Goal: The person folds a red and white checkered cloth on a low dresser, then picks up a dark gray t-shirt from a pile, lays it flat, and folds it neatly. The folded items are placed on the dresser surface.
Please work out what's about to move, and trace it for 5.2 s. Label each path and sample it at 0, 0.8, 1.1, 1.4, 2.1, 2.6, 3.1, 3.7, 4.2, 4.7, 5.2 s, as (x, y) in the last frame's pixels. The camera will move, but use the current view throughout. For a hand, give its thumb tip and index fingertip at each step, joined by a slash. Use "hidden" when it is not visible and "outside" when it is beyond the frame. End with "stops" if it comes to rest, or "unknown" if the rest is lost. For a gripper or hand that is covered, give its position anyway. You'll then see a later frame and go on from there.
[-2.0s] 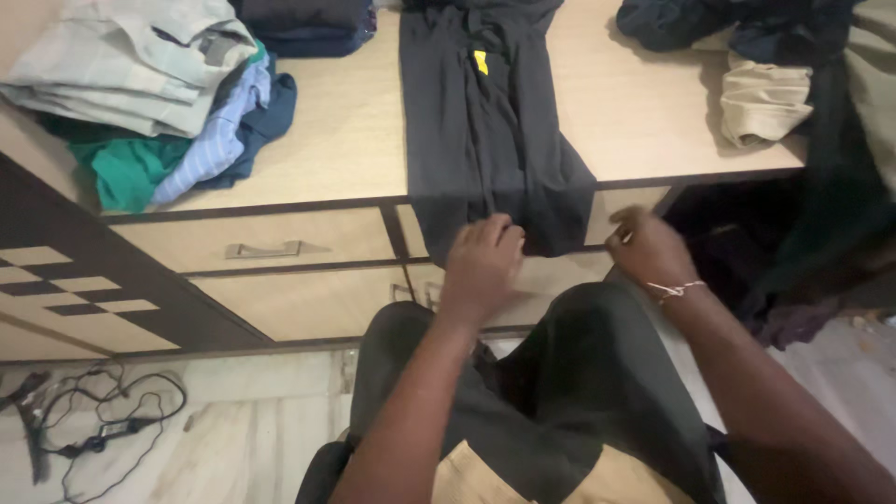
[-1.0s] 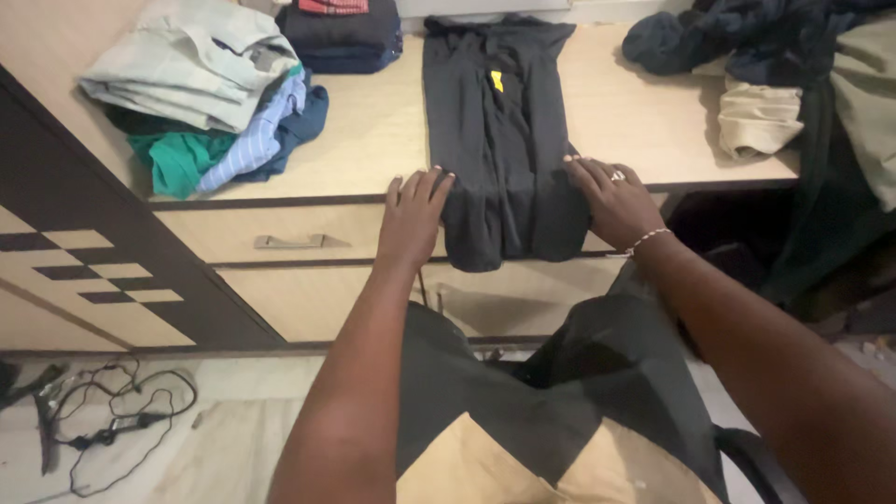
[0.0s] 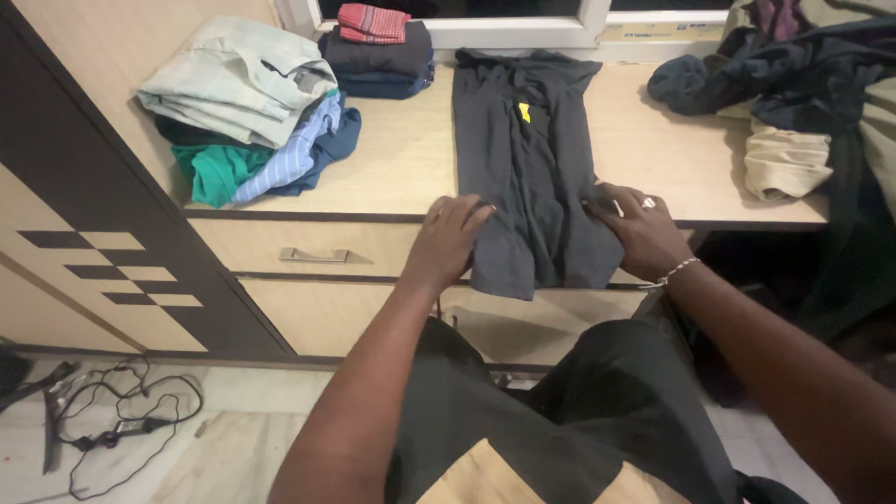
dark gray t-shirt: (529, 171) (534, 143) (535, 147) (534, 151) (536, 147) (534, 151) (525, 154) (531, 143) (527, 157) stops
left hand: (465, 237)/(488, 207) (473, 174)/(466, 188) (479, 168)/(466, 184) (471, 158)/(471, 165) (466, 173)/(460, 187) (434, 205)/(453, 181) (434, 239)/(457, 206) (439, 154)/(445, 165) (442, 154)/(443, 178) (452, 168)/(445, 179) (447, 170)/(442, 180)
right hand: (611, 244)/(587, 207) (611, 176)/(630, 207) (607, 178)/(611, 185) (627, 175)/(615, 175) (612, 170)/(613, 168) (635, 204)/(619, 189) (606, 238)/(598, 198) (636, 154)/(628, 156) (613, 155)/(619, 145) (598, 183)/(621, 195) (611, 170)/(615, 165)

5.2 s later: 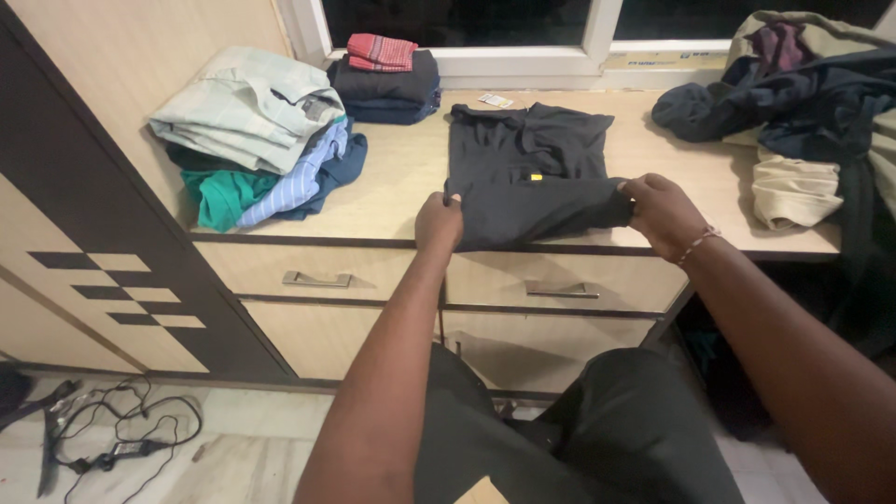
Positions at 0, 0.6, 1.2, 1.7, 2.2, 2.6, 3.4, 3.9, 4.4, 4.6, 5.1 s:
dark gray t-shirt: (532, 179) (532, 181) (540, 186) (539, 179) (549, 194) (545, 196) (546, 200) (557, 197) (554, 203) stops
left hand: (456, 195)/(450, 204) (457, 188)/(454, 203) (442, 244)/(455, 208) (468, 211)/(469, 194) (470, 181)/(468, 200) (472, 206)/(459, 200) (466, 269)/(479, 232) (472, 202)/(468, 193) (470, 162)/(464, 179) (472, 172)/(463, 190) (493, 188)/(475, 176)
right hand: (621, 197)/(624, 193) (625, 218)/(633, 223) (654, 255)/(610, 209) (644, 236)/(618, 209) (650, 182)/(651, 183) (634, 198)/(637, 193) (630, 269)/(631, 220) (657, 215)/(658, 196) (631, 169)/(649, 170) (620, 181)/(634, 182) (618, 178)/(634, 186)

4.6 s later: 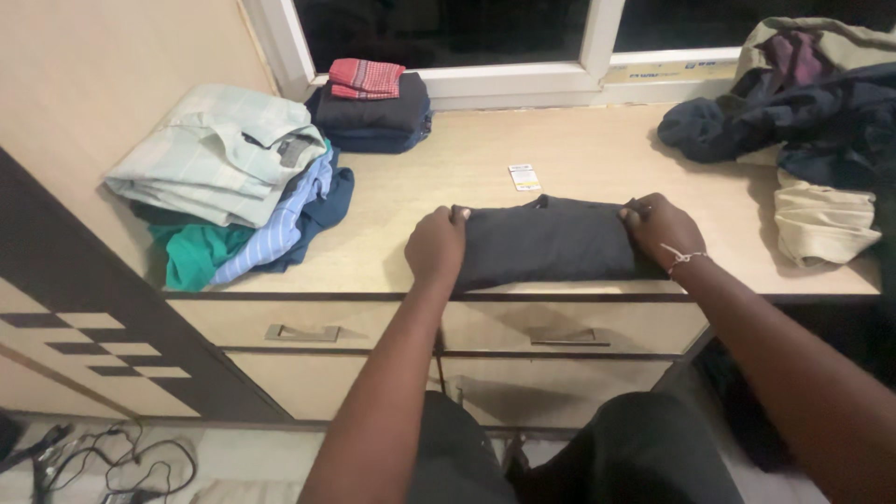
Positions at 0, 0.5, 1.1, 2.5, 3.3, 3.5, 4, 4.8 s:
dark gray t-shirt: (546, 244) (552, 245) (532, 241) (527, 241) (543, 244) (542, 244) (538, 227) (539, 232)
small white clothing tag: (524, 176) (524, 176) (524, 176) (517, 154) hidden hidden hidden hidden
left hand: (461, 209)/(452, 227) (484, 228)/(464, 213) (467, 285)/(511, 267) (468, 279)/(501, 257) (472, 236)/(478, 219) (464, 225)/(469, 213) (450, 210)/(454, 204) (457, 212)/(452, 205)
right hand: (623, 211)/(638, 209) (621, 208)/(639, 214) (528, 182)/(556, 183) (533, 173)/(535, 161) (547, 194)/(552, 210) (585, 218)/(584, 215) (629, 167)/(615, 184) (629, 176)/(633, 182)

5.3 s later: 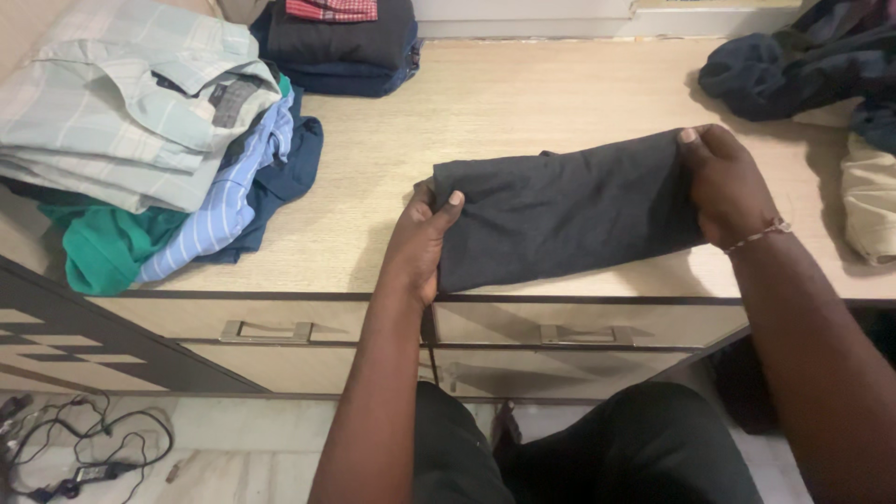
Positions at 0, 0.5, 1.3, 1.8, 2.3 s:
dark gray t-shirt: (563, 211) (549, 212) (558, 217) (566, 110) (540, 175)
left hand: (465, 191)/(460, 176) (447, 188)/(446, 181) (462, 198)/(431, 189) (437, 149)/(439, 138) (450, 226)/(453, 192)
right hand: (683, 133)/(668, 143) (661, 147)/(657, 159) (615, 195)/(637, 188) (674, 136)/(677, 109) (643, 209)/(632, 162)

